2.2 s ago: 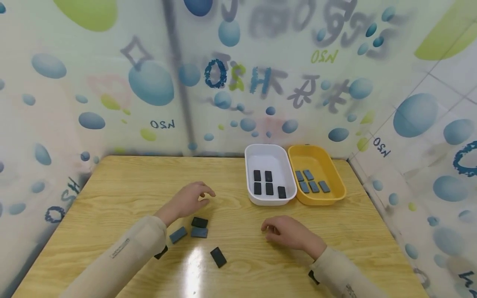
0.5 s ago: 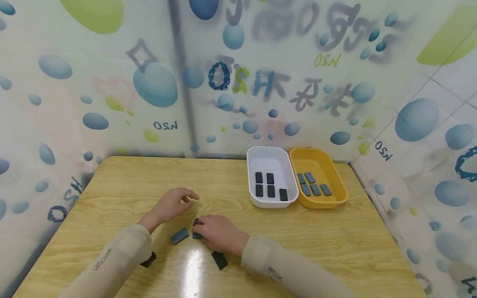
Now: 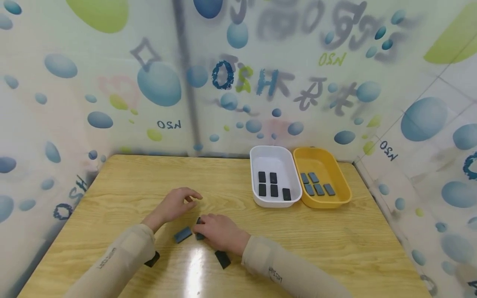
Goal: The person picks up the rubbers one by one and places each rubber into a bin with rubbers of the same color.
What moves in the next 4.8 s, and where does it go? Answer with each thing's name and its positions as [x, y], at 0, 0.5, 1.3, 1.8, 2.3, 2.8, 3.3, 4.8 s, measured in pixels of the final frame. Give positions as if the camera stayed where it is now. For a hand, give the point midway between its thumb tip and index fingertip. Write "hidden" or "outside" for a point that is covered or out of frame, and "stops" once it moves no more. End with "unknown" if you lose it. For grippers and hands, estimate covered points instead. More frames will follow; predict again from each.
blue rubber: [202, 235] [202, 238] [221, 230] [249, 222] [268, 223] [286, 218] [304, 207] [327, 172]
left hand: [195, 201] [194, 203] [199, 204] [203, 205] [204, 206] [207, 207] stops
right hand: [195, 236] [197, 239] [212, 232] [240, 224] [258, 224] [276, 219] [295, 208] [320, 174]

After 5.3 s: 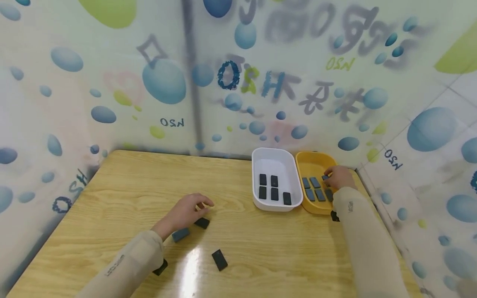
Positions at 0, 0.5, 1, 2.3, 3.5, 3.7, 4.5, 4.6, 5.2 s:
left hand: [207, 209] [205, 209] [201, 207] [203, 217] [198, 217] [195, 216] [187, 216] stops
right hand: [322, 179] [320, 180] [318, 178] [306, 193] [267, 215] [251, 221] [210, 260] stops

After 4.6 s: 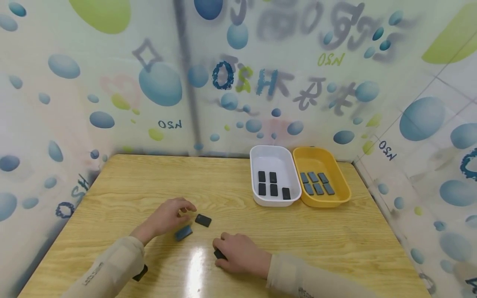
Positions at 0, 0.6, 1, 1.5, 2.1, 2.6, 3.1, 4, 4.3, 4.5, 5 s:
black rubber: [221, 256] [220, 255] [232, 238] [246, 220] [271, 184] [284, 171] [282, 172] hidden hidden hidden hidden
right hand: [212, 256] [214, 257] [224, 240] [239, 221] [263, 185] [277, 172] [278, 174] stops

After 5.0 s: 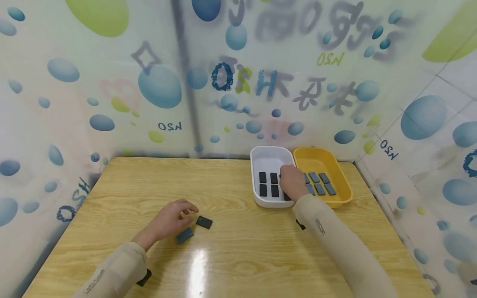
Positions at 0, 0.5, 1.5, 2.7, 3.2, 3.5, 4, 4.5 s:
black rubber: [204, 222] [204, 222] [204, 222] [202, 223] [201, 223] [205, 223] [216, 217] [230, 212]
right hand: [279, 178] [271, 181] [226, 212] [198, 224] [198, 221] [200, 222] [212, 217] [226, 212]

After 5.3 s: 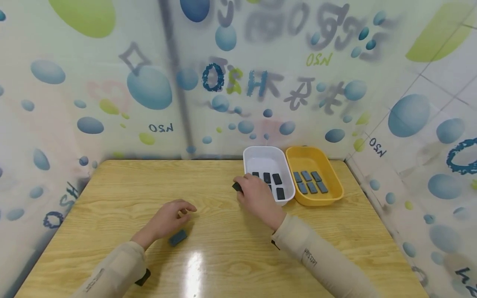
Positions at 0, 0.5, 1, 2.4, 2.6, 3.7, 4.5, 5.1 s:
black rubber: [238, 187] [252, 169] [259, 159] [253, 165] stops
left hand: [189, 214] [191, 213] [196, 212] [193, 212] [193, 212] [178, 208] [172, 206] [171, 206]
right hand: [233, 186] [247, 168] [253, 160] [250, 165] [250, 164] [221, 181] [187, 240] [169, 249]

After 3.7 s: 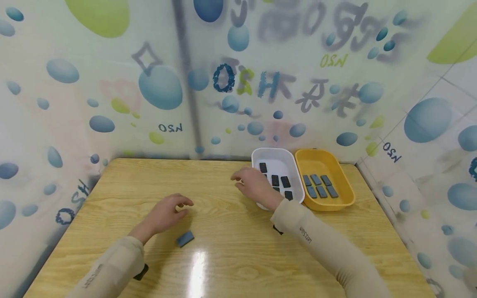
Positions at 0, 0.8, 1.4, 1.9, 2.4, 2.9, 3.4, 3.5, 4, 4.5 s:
blue rubber: [186, 238] [186, 238] [184, 239] [186, 247] [188, 246] [200, 244] [220, 235] [225, 234] [249, 227] [267, 227]
left hand: [186, 208] [180, 207] [179, 206] [179, 206] [179, 207] [182, 208] [187, 212] [188, 213] [194, 215] [199, 216]
right hand: [229, 182] [195, 241] [176, 250] [179, 250] [183, 249] [194, 245] [215, 235] [221, 233] [244, 227] [261, 228]

